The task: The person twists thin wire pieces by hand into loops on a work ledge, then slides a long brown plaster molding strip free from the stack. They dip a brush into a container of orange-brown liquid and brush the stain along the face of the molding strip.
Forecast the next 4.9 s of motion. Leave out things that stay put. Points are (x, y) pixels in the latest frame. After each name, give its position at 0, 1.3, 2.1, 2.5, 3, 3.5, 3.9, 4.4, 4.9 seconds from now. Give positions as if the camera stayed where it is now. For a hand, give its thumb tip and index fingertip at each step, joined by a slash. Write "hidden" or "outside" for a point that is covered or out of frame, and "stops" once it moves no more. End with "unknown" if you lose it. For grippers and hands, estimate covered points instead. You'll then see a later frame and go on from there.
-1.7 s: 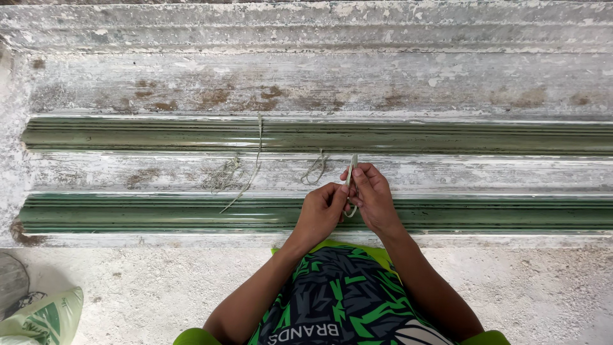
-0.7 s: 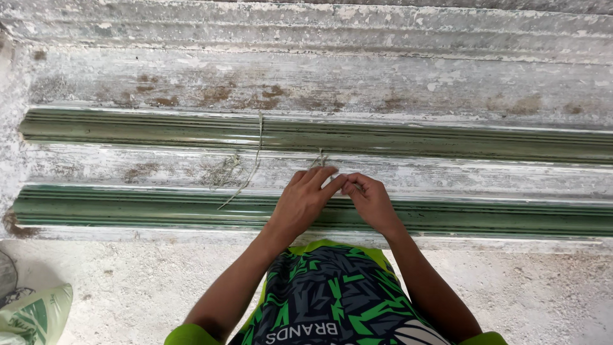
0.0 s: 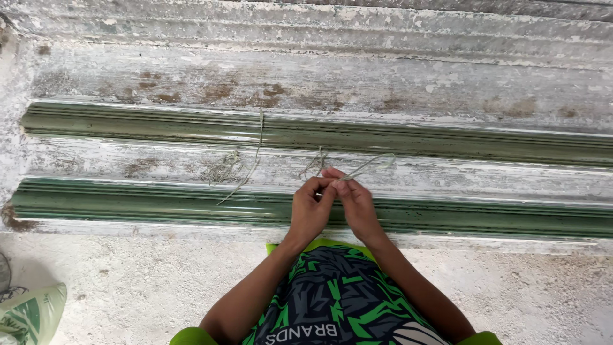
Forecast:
thin pale green wire piece: (362, 168) (313, 219) (296, 189) (289, 186) (290, 171) (295, 171) (296, 179) (294, 186) (316, 177)
left hand: (336, 183)/(336, 185) (307, 222)/(314, 220) (294, 181)/(299, 188) (284, 178)/(286, 180) (281, 175)/(287, 169) (287, 174)/(292, 174) (292, 180)/(294, 183) (300, 186)/(302, 179) (300, 184)/(305, 182)
right hand: (340, 185)/(327, 179) (321, 222)/(317, 223) (298, 189)/(297, 183) (290, 185)/(299, 182) (300, 175)/(301, 170) (300, 179)/(295, 167) (300, 183)/(300, 178) (313, 185)/(311, 180) (312, 179)/(312, 164)

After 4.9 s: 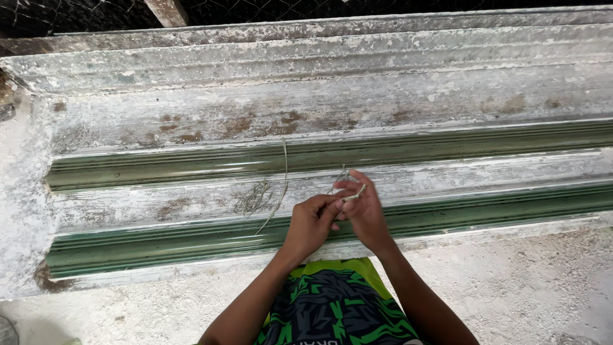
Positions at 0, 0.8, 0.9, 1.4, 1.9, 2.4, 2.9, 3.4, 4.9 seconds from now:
thin pale green wire piece: (352, 196) (351, 206) (344, 203) (361, 205) (337, 195) (366, 208) (348, 194) (350, 202) (355, 221)
left hand: (340, 205)/(342, 202) (339, 225)/(337, 233) (334, 213)/(341, 215) (353, 234)/(366, 233) (317, 186)/(331, 184) (367, 233)/(365, 234) (331, 181)/(337, 178) (343, 211)/(348, 210) (341, 233)/(351, 245)
right hand: (350, 198)/(347, 184) (360, 206)/(352, 211) (357, 203)/(343, 203) (372, 188)/(363, 185) (360, 209)/(363, 212) (377, 192)/(376, 193) (374, 207)/(377, 209) (370, 201)/(370, 202) (368, 202)/(368, 206)

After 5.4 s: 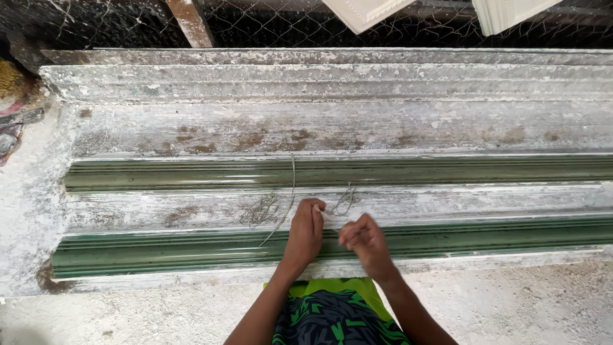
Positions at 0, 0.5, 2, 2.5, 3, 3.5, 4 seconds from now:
thin pale green wire piece: (333, 220) (345, 231) (327, 223) (343, 228) (330, 212) (336, 206) (336, 206)
thin pale green wire piece: (291, 203) (291, 203) (291, 203) (291, 203) (291, 203) (315, 199) (351, 235)
left hand: (318, 206)/(322, 203) (343, 250)/(340, 251) (320, 206)/(316, 205) (330, 237)/(326, 238) (323, 218)/(322, 214) (314, 224)/(316, 215) (340, 246)/(353, 246)
right hand: (349, 232)/(351, 236) (362, 219)/(363, 222) (340, 237)/(343, 238) (361, 222)/(361, 224) (373, 215)/(370, 208) (356, 219)/(348, 215) (371, 198)/(360, 202)

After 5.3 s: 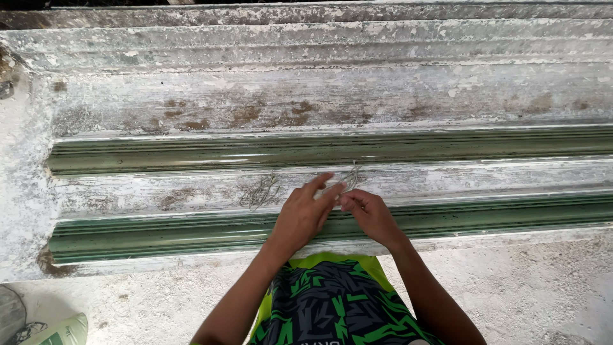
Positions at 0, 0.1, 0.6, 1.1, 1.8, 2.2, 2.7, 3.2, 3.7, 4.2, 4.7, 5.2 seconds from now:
thin pale green wire piece: (339, 199) (339, 199) (363, 190) (346, 197) (351, 199) (358, 216) (423, 258) outside outside outside outside outside
left hand: (329, 205)/(337, 185) (327, 214)/(341, 201) (325, 191)/(325, 190) (341, 204)/(340, 202) (347, 227)/(355, 221) (360, 246)/(368, 242) (377, 252)/(387, 253) (445, 302)/(440, 313) outside outside outside outside
right hand: (346, 200)/(339, 202) (345, 207)/(339, 208) (374, 187)/(363, 180) (351, 190)/(341, 187) (353, 218)/(342, 216) (361, 240)/(362, 244) (381, 255)/(376, 255) (453, 320)/(459, 319) outside outside outside outside

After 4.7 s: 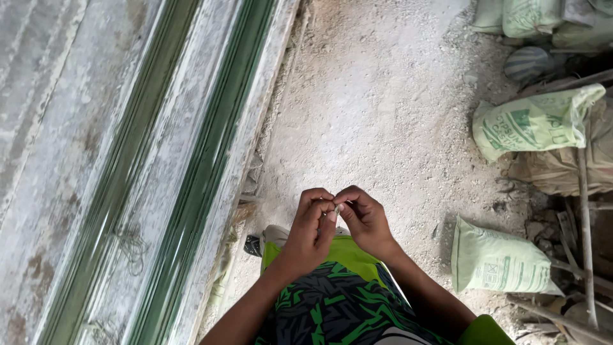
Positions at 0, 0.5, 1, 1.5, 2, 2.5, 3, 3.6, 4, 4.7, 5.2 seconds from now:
thin pale green wire piece: (338, 208) (338, 212) (323, 206) (324, 207) (311, 208) (307, 198) (324, 193) (320, 204) (308, 195) (312, 193) (337, 156)
left hand: (334, 215)/(336, 210) (332, 216)/(340, 212) (318, 211)/(324, 206) (323, 212)/(324, 211) (316, 211)/(314, 205) (312, 205)/(311, 194) (310, 200)/(317, 201) (311, 211)/(315, 223) (303, 203)/(313, 202) (307, 208)/(318, 205) (249, 193)/(259, 190)
right hand: (338, 207)/(335, 202) (342, 208)/(339, 203) (330, 218)/(325, 202) (331, 209)/(328, 206) (325, 201)/(323, 199) (316, 193)/(315, 191) (318, 203)/(313, 181) (332, 203)/(339, 212) (319, 190)/(313, 193) (328, 182)/(330, 186) (357, 163)/(357, 168)

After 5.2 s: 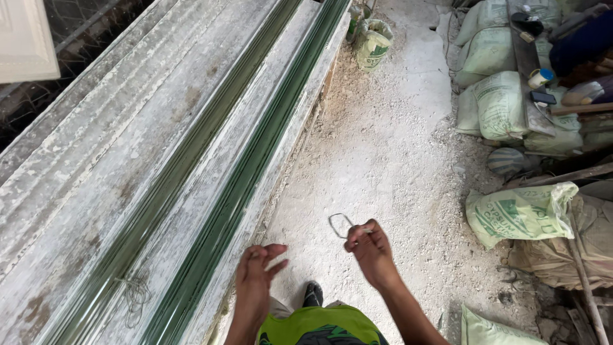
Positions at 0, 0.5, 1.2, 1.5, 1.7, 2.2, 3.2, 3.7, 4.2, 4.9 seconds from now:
thin pale green wire piece: (341, 225) (314, 254) (300, 270) (318, 256) (318, 265) (304, 263) (323, 255) (322, 264) (306, 262) (233, 279)
left hand: (262, 251)/(271, 250) (292, 264)/(306, 268) (289, 253)/(295, 250) (295, 261)/(309, 271) (310, 283)/(315, 288) (287, 253)/(295, 249) (297, 262)/(312, 264) (317, 270)/(310, 274) (284, 264)/(296, 268) (224, 296)/(223, 301)
right hand: (358, 233)/(358, 237) (336, 246)/(338, 250) (312, 286)/(315, 284) (340, 248)/(341, 252) (335, 248)/(336, 252) (323, 270)/(325, 271) (340, 248)/(342, 252) (335, 256)/(339, 259) (326, 253)/(328, 256) (249, 262)/(250, 263)

